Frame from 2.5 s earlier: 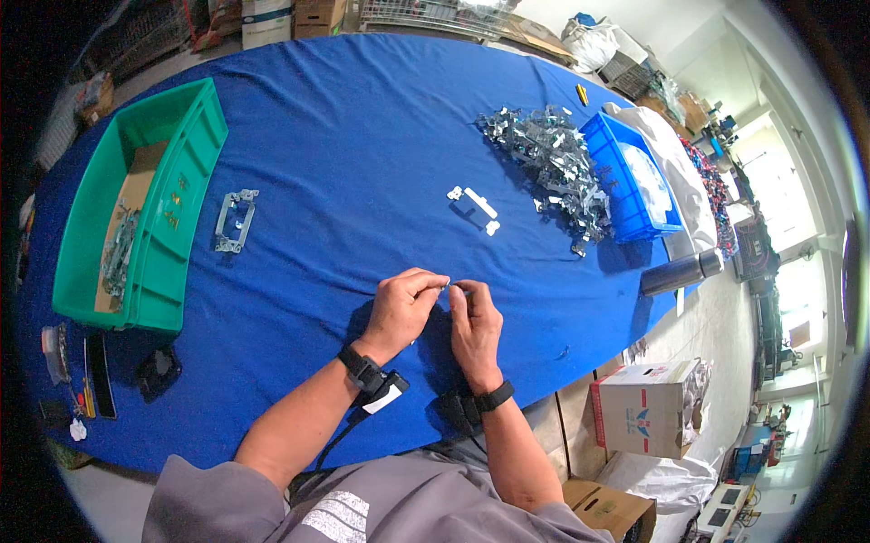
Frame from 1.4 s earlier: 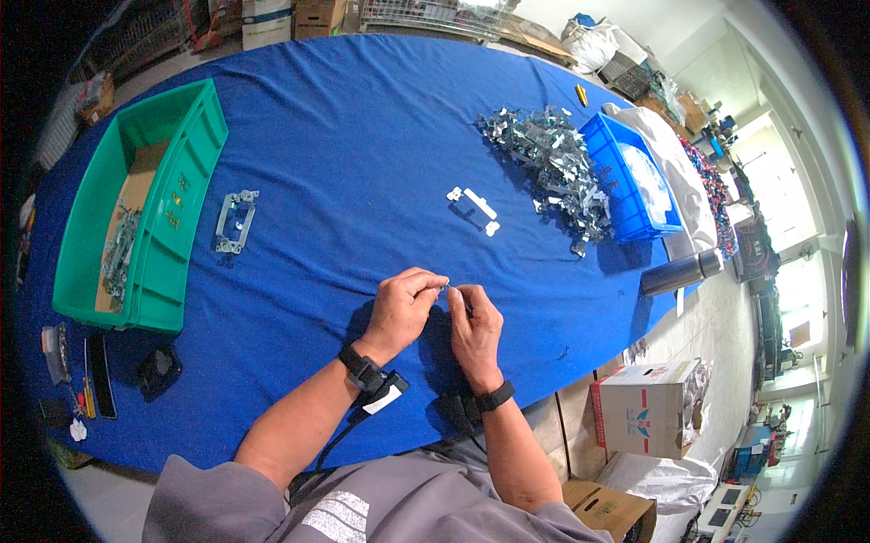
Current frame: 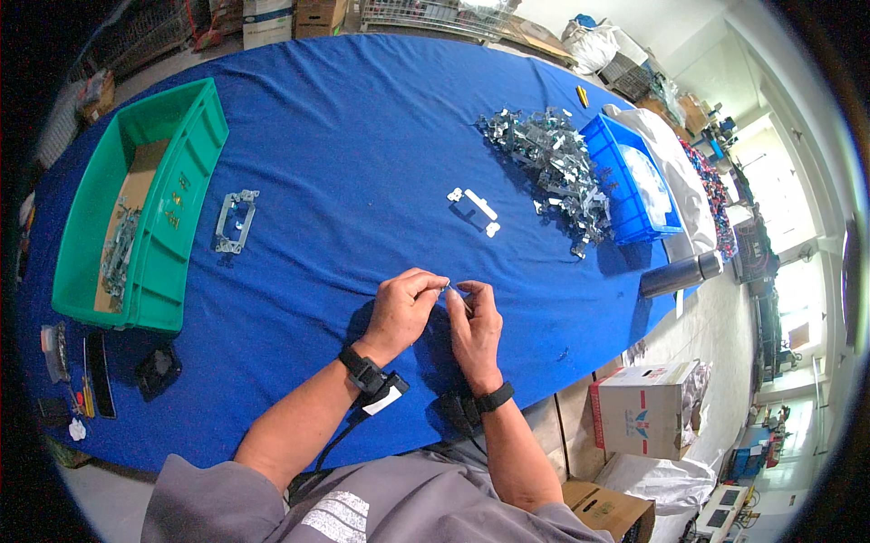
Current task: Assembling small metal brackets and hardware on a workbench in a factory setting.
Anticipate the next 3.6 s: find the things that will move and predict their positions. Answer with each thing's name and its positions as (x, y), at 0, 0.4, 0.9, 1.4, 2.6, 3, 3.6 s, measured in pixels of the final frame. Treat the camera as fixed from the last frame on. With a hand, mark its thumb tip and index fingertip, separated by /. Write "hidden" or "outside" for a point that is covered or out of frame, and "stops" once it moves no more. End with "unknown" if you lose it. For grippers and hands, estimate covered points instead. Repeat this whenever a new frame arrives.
silver metal bracket: (474, 208) (474, 208) (474, 208) (474, 208) (422, 260) (422, 278) (432, 279)
silver metal bracket: hidden (427, 311) (413, 301) hidden (254, 225) stops
thin metal pin tool: (461, 297) (458, 297) (456, 288) (459, 281) hidden (467, 289) (481, 298)
left hand: (436, 286)/(445, 278) (435, 287)/(445, 278) (422, 268)/(430, 260) (261, 203)/(265, 197) (424, 261)/(424, 268) (425, 261)/(421, 268) (426, 264)/(419, 259)
right hand: (456, 292)/(459, 295) (453, 291)/(462, 290) (463, 284)/(462, 297) (456, 281)/(458, 283) (430, 277)/(444, 287) (469, 287)/(478, 289) (536, 492)/(545, 498)

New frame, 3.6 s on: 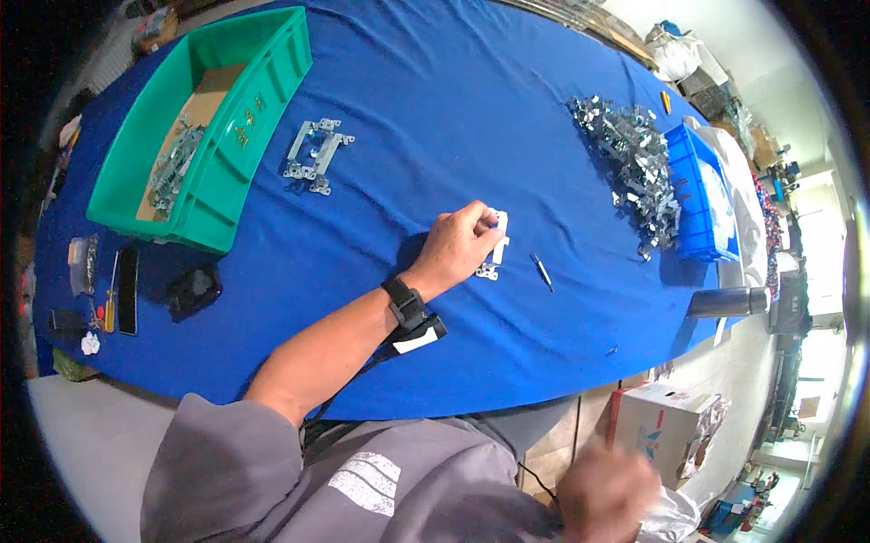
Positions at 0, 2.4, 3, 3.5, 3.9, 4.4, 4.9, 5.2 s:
silver metal bracket: (498, 246) (501, 245) (489, 241) (489, 240) (482, 233) (484, 238) (487, 241) (476, 229)
left hand: (495, 229)/(488, 224) (506, 237)/(504, 235) (493, 232)/(494, 230) (494, 233)/(494, 229) (491, 227)/(492, 223) (490, 231)/(491, 226) (484, 231)/(486, 228) (473, 221)/(477, 216)
right hand: (568, 479)/(574, 486) outside unknown

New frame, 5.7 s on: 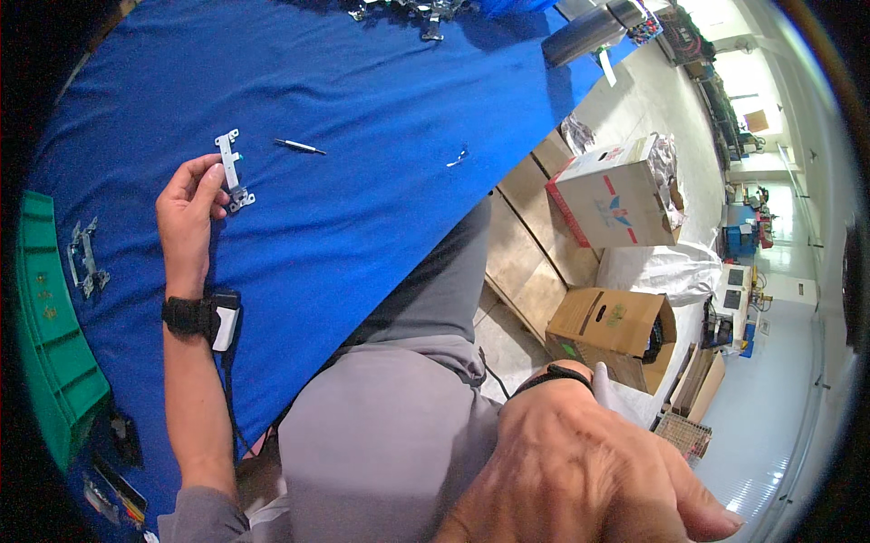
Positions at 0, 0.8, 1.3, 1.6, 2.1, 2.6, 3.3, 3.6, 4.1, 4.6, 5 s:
silver metal bracket: (231, 170) (231, 175) (233, 170) (227, 168) (247, 170) (231, 172) (225, 153) (222, 144) (210, 166) (220, 189) (216, 191)
thin metal pin tool: (300, 145) (300, 145) (300, 145) (300, 145) (300, 145) (294, 142) (250, 104) (253, 89) (254, 98) (261, 128) (257, 137)
left hand: (216, 167)/(222, 155) (217, 169)/(224, 159) (218, 167)/(223, 160) (209, 163)/(215, 159) (233, 169)/(217, 156) (235, 150)/(229, 138) (222, 142)/(215, 121) (220, 121)/(225, 106) (204, 152)/(207, 131) (218, 164)/(214, 144) (214, 160)/(212, 147)
right hand: (746, 465)/(777, 492) (716, 521)/outside (713, 513)/outside outside (337, 194)/(344, 157) (298, 141)/(310, 133) (250, 109)/(245, 108) (264, 84)/(264, 93) (258, 98)/(259, 107) (263, 136)/(259, 132) (264, 146)/(260, 135)

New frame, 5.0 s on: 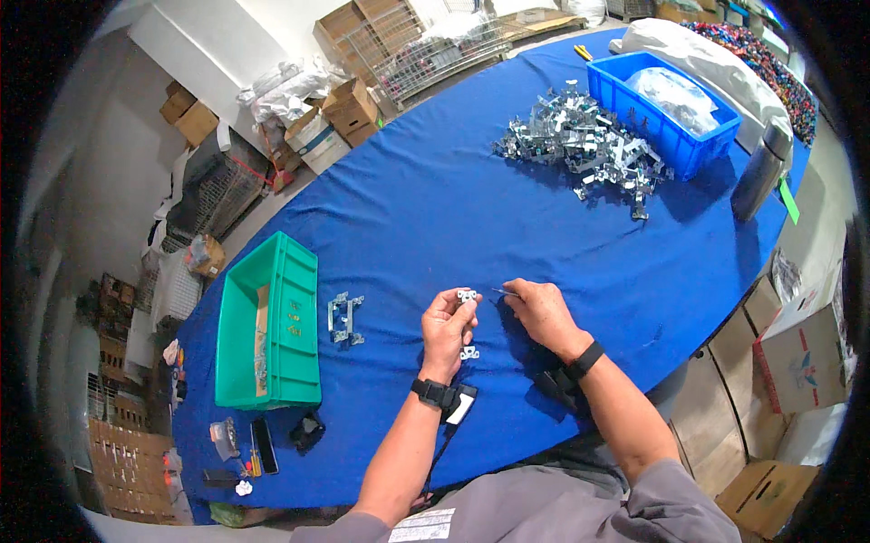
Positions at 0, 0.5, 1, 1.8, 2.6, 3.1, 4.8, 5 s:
thin metal pin tool: (506, 292) (502, 286) (489, 263) (489, 277) stops
right hand: (510, 299)/(508, 289) (500, 286)/(507, 286) (487, 260)/(492, 262) (484, 279)/(489, 279) stops

